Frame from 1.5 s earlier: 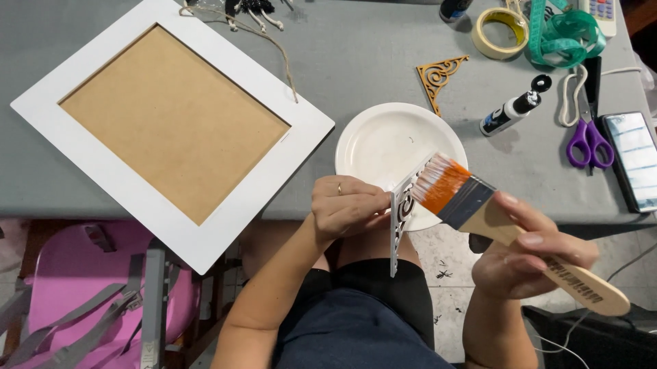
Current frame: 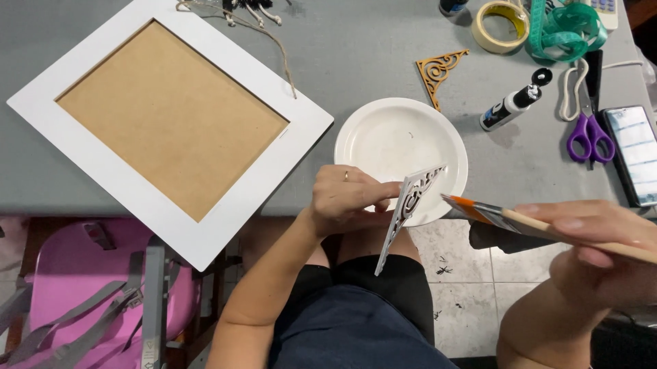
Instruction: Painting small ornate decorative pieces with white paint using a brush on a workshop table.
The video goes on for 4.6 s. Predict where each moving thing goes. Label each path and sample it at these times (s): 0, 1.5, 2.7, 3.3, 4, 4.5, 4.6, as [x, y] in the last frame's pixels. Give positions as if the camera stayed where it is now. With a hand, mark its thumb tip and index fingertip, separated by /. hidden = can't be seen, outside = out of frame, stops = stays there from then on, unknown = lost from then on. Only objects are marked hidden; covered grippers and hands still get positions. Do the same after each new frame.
white ornate corner piece: [410, 202] [410, 209] [379, 135] [376, 141] [378, 154] stops
flat paintbrush with orange bristles: [539, 227] [520, 220] [557, 206] [465, 200] [493, 210] [569, 207] [547, 204]
left hand: [406, 208]/[399, 193] [409, 200]/[411, 193] [381, 155]/[373, 129] [383, 158]/[373, 136] [384, 176]/[370, 139] stops
right hand: [598, 256]/[569, 224] [486, 212]/[475, 191] [629, 229]/[602, 205] [479, 218]/[497, 212] [521, 232]/[532, 223] [572, 249]/[555, 232] [513, 221]/[518, 222]

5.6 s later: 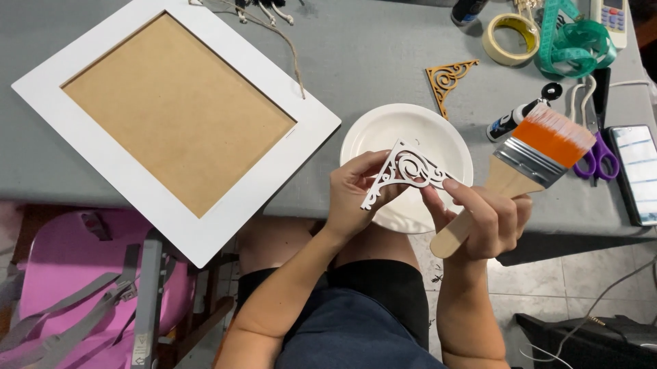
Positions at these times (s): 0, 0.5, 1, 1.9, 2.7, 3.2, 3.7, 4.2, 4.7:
white ornate corner piece: [408, 168] [411, 171] [375, 124] [398, 96] [421, 120] [418, 123] [424, 126] [415, 125] [424, 125]
flat paintbrush with orange bristles: [505, 182] [504, 187] [548, 235] [451, 202] [513, 188] [503, 190] [520, 193] [496, 185] [539, 197]
left hand: [412, 184]/[398, 153] [418, 182]/[405, 154] [374, 136]/[367, 116] [398, 105]/[388, 96] [431, 136]/[424, 129] [433, 143]/[417, 144] [436, 143]/[426, 137] [432, 140]/[416, 149] [430, 139]/[418, 139]
right hand: [428, 183]/[449, 184] [426, 184]/[449, 187] [541, 238]/[558, 232] [451, 217]/[453, 208] [525, 219]/[536, 205] [511, 223]/[531, 209] [527, 220]/[544, 208] [505, 215]/[525, 199] [554, 220]/[563, 208]

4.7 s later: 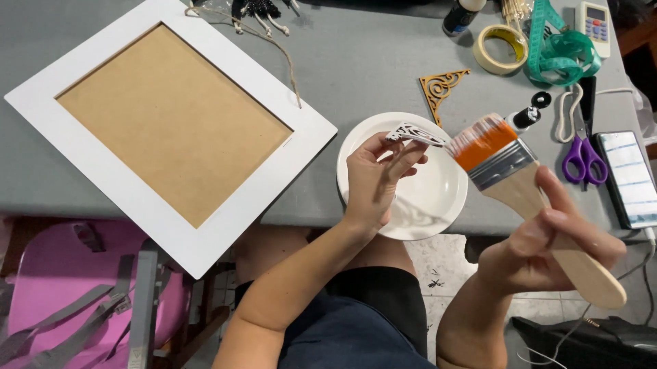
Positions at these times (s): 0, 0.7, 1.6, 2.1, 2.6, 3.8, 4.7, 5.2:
white ornate corner piece: [417, 133] [414, 135] [412, 136] [410, 137] [418, 147] [451, 198] stops
flat paintbrush with orange bristles: [529, 203] [522, 196] [522, 213] [499, 216] [571, 158] [535, 174] [535, 186] [536, 184]
left hand: [423, 147]/[411, 147] [422, 151]/[415, 145] [421, 150]/[412, 142] [417, 151]/[408, 142] [411, 155]/[412, 151] [446, 191]/[446, 196] [446, 198]/[450, 203] [441, 194]/[446, 200]
right hand: [544, 226]/[553, 213] [533, 210]/[547, 207] [509, 250]/[549, 229] [487, 252]/[519, 231] [619, 186]/[647, 157] [582, 195]/[601, 172] [561, 196]/[575, 193] [569, 202]/[591, 197]

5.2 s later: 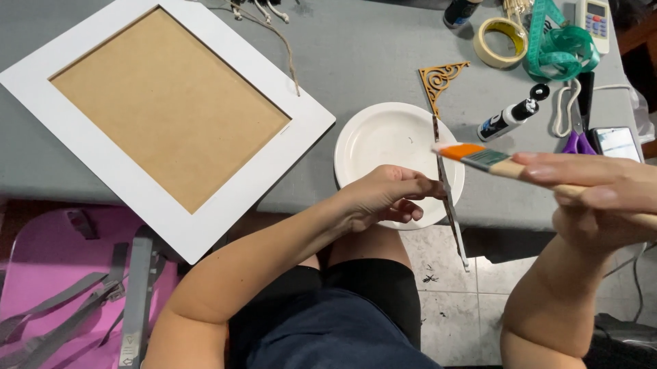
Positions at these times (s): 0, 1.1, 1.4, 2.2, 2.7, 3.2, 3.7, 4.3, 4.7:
white ornate corner piece: [448, 193] [434, 173] [432, 173] [434, 175] [432, 185] [433, 184] [435, 187] [429, 186] [425, 188]
flat paintbrush with orange bristles: [534, 176] [550, 199] [529, 205] [540, 162] [528, 167] [537, 206] [503, 215] [532, 216] [533, 214]
left hand: [439, 187]/[444, 194] [433, 171]/[421, 173] [430, 171]/[424, 173] [432, 177]/[419, 177] [429, 187]/[419, 187] [432, 187]/[423, 189] [430, 190]/[423, 192] [428, 188]/[420, 192] [426, 189]/[416, 193]
right hand: [566, 194]/[589, 190] [616, 233]/[599, 198] [581, 234]/[578, 213] [577, 169]/[603, 148] [516, 173]/[527, 150] [558, 248]/[561, 210] [508, 245]/[522, 247] [553, 267]/[544, 236] [558, 258]/[532, 204]

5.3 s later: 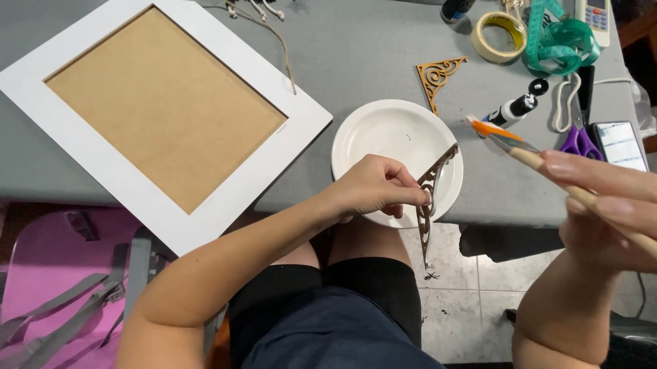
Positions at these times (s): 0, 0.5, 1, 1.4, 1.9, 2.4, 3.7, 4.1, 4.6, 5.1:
white ornate corner piece: [428, 195] [382, 189] [368, 224] [372, 225] [376, 223] [374, 224] [384, 233] [383, 230] [381, 223] [376, 219]
flat paintbrush with orange bristles: [549, 172] [502, 179] [444, 199] [452, 200] [498, 208] [500, 206] [473, 227] [454, 237] [448, 252] [456, 237]
left hand: [427, 201]/[412, 200] [380, 186]/[367, 191] [368, 225]/[363, 222] [371, 227]/[366, 225] [375, 227]/[361, 222] [375, 228]/[360, 223] [388, 233]/[369, 233] [384, 231]/[367, 227] [381, 221]/[367, 224] [378, 218]/[365, 222]
right hand: [582, 207]/[611, 208] [500, 180]/[504, 173] [445, 210]/[457, 206] [452, 209]/[468, 205] [518, 225]/[529, 221] [520, 219]/[528, 217] [478, 256]/[493, 246] [463, 261]/[461, 256] [451, 280]/[446, 268] [458, 242]/[450, 248]

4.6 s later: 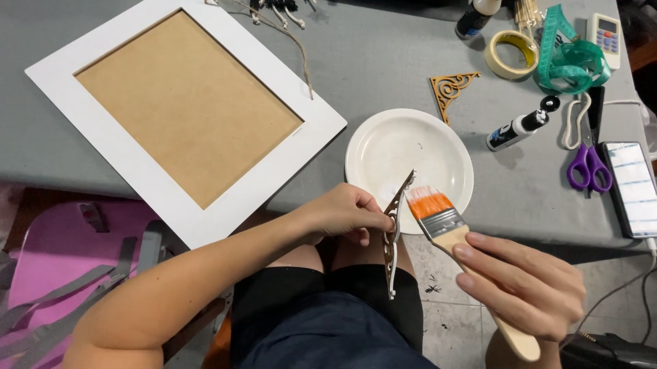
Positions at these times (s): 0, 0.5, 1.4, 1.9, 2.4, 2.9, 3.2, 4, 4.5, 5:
white ornate corner piece: [393, 228] [389, 223] [395, 228] [386, 192] [394, 146] [395, 150] [393, 151] [411, 148] [410, 149] [406, 150]
flat paintbrush with orange bristles: [462, 256] [471, 243] [467, 244] [583, 232] [494, 251] [516, 251] [529, 239] [519, 255] [508, 253] [525, 259]
left hand: [394, 226]/[379, 227] [391, 223]/[377, 226] [397, 231]/[382, 230] [384, 204]/[368, 192] [384, 152]/[362, 140] [384, 155]/[365, 144] [383, 155]/[363, 145] [396, 137]/[384, 137] stops
right hand: [464, 285]/[460, 272] [472, 248]/[464, 253] [477, 267]/[466, 254] [613, 284]/[642, 282] [502, 275]/[521, 260] [526, 279]/[547, 299] [534, 257]/[556, 285] [533, 268]/[576, 274] [515, 258]/[557, 271] [542, 254]/[577, 271]

